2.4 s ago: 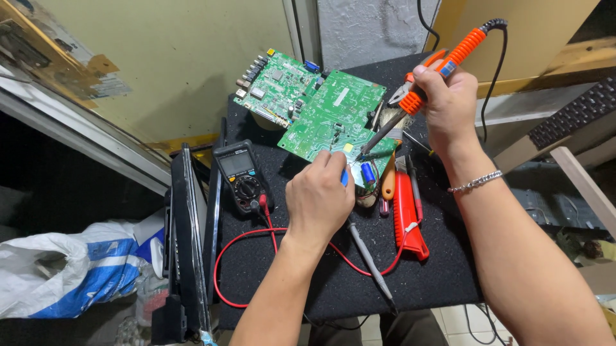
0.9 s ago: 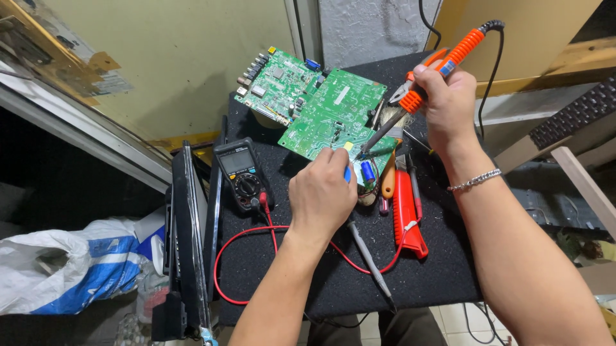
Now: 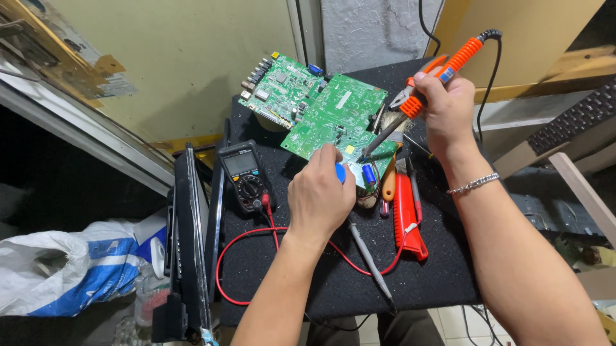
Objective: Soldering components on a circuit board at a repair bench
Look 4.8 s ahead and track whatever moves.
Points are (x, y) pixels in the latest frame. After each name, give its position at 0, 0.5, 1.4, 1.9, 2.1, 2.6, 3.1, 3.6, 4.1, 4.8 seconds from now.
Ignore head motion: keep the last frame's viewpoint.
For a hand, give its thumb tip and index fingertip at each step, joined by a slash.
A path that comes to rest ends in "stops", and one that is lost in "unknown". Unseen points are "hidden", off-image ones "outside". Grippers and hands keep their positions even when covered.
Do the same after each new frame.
orange soldering iron: (430, 88) (434, 88) (435, 90) (435, 90) (434, 90) (440, 87) (453, 84) (456, 78) (415, 101) (437, 85)
blue solder wire spool: (340, 173) (348, 177) (350, 174) (351, 173) (352, 174) (329, 169) (320, 189) (313, 204) stops
left hand: (345, 168)/(338, 162) (349, 178)/(347, 157) (349, 174)/(353, 145) (352, 175)/(355, 147) (352, 175)/(355, 148) (333, 160)/(334, 145) (345, 197)/(324, 183) (347, 183)/(339, 165) (343, 166)/(321, 150) (323, 171)/(308, 152)
right hand: (418, 75)/(423, 86) (418, 69)/(416, 88) (418, 70)/(418, 87) (418, 72)/(419, 89) (418, 73)/(418, 90) (430, 69)/(428, 84) (448, 65)/(444, 77) (451, 65)/(451, 57) (397, 95)/(403, 71) (440, 74)/(427, 76)

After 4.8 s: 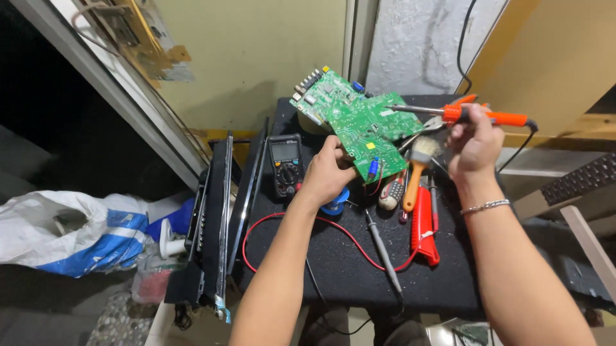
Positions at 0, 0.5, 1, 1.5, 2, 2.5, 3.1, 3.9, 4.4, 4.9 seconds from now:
orange soldering iron: (470, 115) (456, 123) (459, 123) (455, 124) (453, 124) stops
left hand: (357, 172)/(346, 153) (357, 175)/(348, 155) (362, 178)/(362, 172) (362, 178)/(361, 174) (362, 179)/(360, 173) (359, 180)/(359, 174) (359, 179)/(363, 173) (362, 179)/(363, 172) (366, 183)/(360, 178) (367, 185)/(362, 183)
right hand: (474, 106)/(461, 107) (457, 112)/(448, 124) (460, 111)/(451, 123) (453, 113)/(453, 126) (451, 114)/(455, 128) (449, 114)/(459, 130) (447, 115)/(446, 121) (443, 114)/(440, 123) stops

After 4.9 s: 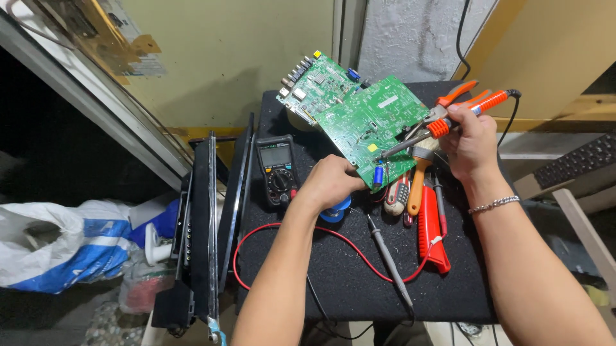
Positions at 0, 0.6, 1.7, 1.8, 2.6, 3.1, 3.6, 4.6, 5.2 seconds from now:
left hand: (369, 187)/(362, 184) (363, 186)/(355, 188) (364, 185)/(357, 191) (363, 185)/(355, 192) (357, 185)/(352, 190) (358, 182)/(358, 180) (355, 180)/(347, 184) (353, 180)/(349, 184) (358, 178)/(357, 183)
right hand: (449, 106)/(447, 118) (456, 108)/(462, 123) (465, 108)/(465, 121) (464, 108)/(462, 120) (463, 110)/(464, 119) (463, 109)/(465, 118) (460, 111)/(460, 117) (460, 110)/(459, 118) (466, 108)/(466, 119)

